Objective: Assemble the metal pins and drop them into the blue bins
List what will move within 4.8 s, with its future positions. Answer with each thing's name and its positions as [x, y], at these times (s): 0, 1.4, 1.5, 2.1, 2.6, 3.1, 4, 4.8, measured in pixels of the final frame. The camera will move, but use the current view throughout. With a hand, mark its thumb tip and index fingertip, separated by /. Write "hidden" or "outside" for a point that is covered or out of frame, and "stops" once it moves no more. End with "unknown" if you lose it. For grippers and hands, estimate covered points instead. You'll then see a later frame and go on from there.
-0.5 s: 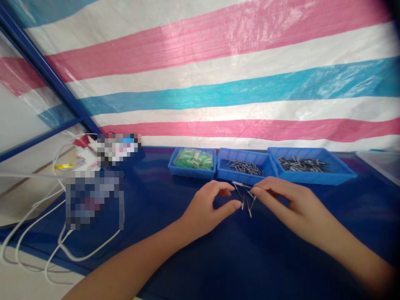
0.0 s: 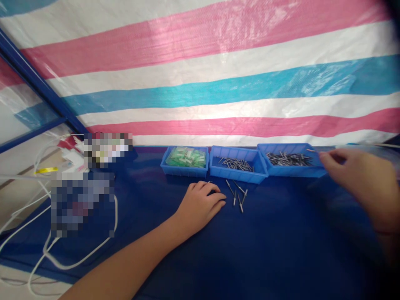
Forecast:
thin metal pin: hidden [230, 192] [229, 192] [243, 171] hidden hidden hidden hidden
left hand: [224, 203]/[227, 200] [229, 198]/[230, 195] [230, 199]/[232, 195] [218, 189]/[217, 180] [199, 191]/[200, 187] [219, 190]/[222, 188] [225, 192]/[221, 179] [200, 205]/[198, 206]

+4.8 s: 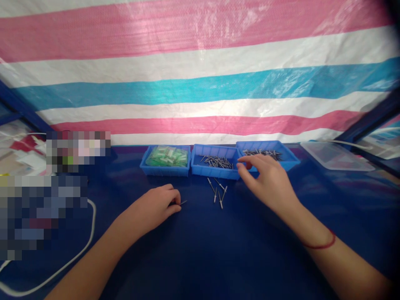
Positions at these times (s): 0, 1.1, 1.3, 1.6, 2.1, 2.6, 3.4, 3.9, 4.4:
thin metal pin: [182, 203] [204, 192] [227, 165] [281, 149] hidden hidden hidden hidden hidden
thin metal pin: [216, 195] [216, 195] [216, 195] [216, 195] [212, 197] [208, 190] [205, 191] [278, 139] hidden
left hand: [180, 206]/[179, 208] [208, 198]/[205, 190] [210, 203]/[213, 193] [219, 220]/[229, 206] [207, 203]/[215, 201] [207, 195]/[206, 180] [210, 195]/[205, 192] [217, 213]/[225, 205] [210, 198]/[207, 185]
right hand: [239, 166]/[237, 164] [214, 194]/[210, 198] [238, 170]/[234, 173] [289, 150]/[288, 155] [254, 160]/[254, 161] [211, 191]/[209, 192] [212, 194]/[208, 198] [281, 147]/[279, 152] [232, 177]/[232, 182]

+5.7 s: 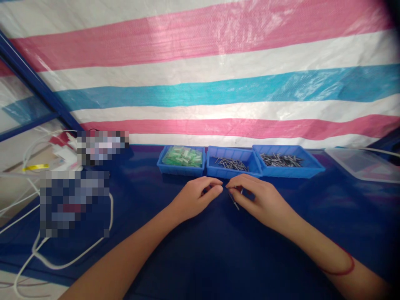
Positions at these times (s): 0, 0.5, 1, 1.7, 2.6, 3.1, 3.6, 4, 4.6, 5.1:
thin metal pin: [229, 187] [228, 189] [228, 192] [255, 158] hidden hidden hidden hidden hidden hidden
thin metal pin: [236, 204] [236, 204] [236, 204] [236, 204] [229, 196] [225, 191] [224, 193] [222, 191] [262, 160] hidden
left hand: [221, 188]/[225, 187] [231, 198]/[231, 197] [233, 201]/[232, 200] [235, 206]/[238, 196] [226, 208]/[236, 209] [227, 200]/[229, 187] [225, 192]/[222, 192] [223, 191]/[223, 191] [224, 192]/[225, 192] [241, 226]/[250, 216]
right hand: [231, 191]/[226, 191] [229, 191]/[226, 193] [232, 193]/[227, 192] [269, 167]/[264, 169] [246, 183]/[243, 178] [228, 195]/[224, 203] [223, 197]/[225, 205] [223, 194]/[222, 203] [266, 167]/[266, 167] [295, 155]/[299, 152]

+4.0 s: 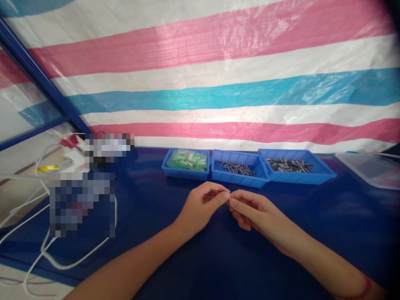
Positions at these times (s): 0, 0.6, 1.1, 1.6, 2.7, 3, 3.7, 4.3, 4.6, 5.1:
thin metal pin: [229, 196] [269, 165] hidden hidden hidden hidden hidden hidden hidden hidden
thin metal pin: [247, 201] [247, 201] [247, 201] [247, 201] [234, 197] [230, 195] [230, 194] [263, 166] hidden hidden
thin metal pin: [242, 192] [242, 192] [242, 192] [242, 192] [242, 192] [242, 192] [242, 192] [242, 192] [242, 192] [228, 193]
left hand: [229, 196]/[229, 196] [230, 197]/[231, 197] [247, 233]/[257, 223] [249, 234]/[255, 220] [233, 209]/[231, 208] [232, 200]/[230, 194] [227, 193]/[227, 191] [226, 192]/[227, 188] [226, 199]/[229, 194] [229, 201]/[233, 201]
right hand: [229, 199]/[228, 208] [274, 172]/[274, 172] [304, 160]/[308, 156] [276, 170]/[274, 164] [239, 205]/[233, 208] [235, 200]/[230, 203] [232, 198]/[230, 198] [275, 168]/[271, 168] [296, 159]/[296, 151] [256, 181]/[251, 180]

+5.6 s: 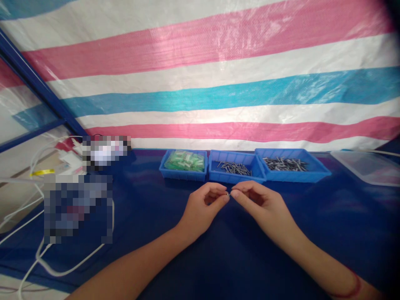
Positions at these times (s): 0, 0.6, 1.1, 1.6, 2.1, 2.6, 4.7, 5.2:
thin metal pin: [229, 193] [227, 193] [288, 154] hidden hidden hidden hidden hidden
left hand: [230, 199]/[227, 192] [230, 198]/[228, 195] [217, 190]/[219, 182] [201, 178]/[202, 172] [202, 177]/[204, 172] [206, 183]/[212, 172] [255, 268]/[262, 230] [255, 267]/[261, 230]
right hand: [234, 193]/[233, 195] [234, 195]/[229, 193] [296, 155]/[290, 159] [251, 185]/[237, 173] [255, 180]/[245, 169] [260, 178]/[261, 164] [222, 246]/[200, 233] [220, 249]/[200, 235]

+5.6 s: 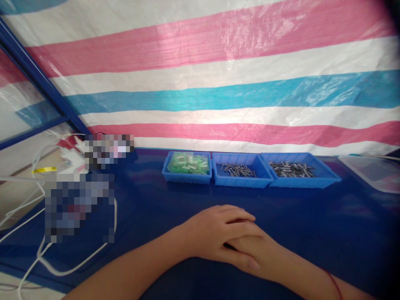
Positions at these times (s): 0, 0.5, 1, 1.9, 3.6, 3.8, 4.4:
small blue plastic bin: [188, 168] [188, 169] [186, 204] [260, 217] [340, 224] [260, 186] [185, 167]
bunch of green plastic packets: [189, 163] [191, 163] [188, 200] [232, 215] [285, 258] stops
left hand: [258, 268]/[263, 233] [190, 179]/[189, 173] [183, 222]/[183, 214] [238, 240]/[221, 189] [296, 261]/[289, 216] [240, 225]/[241, 211] [182, 178]/[192, 172]

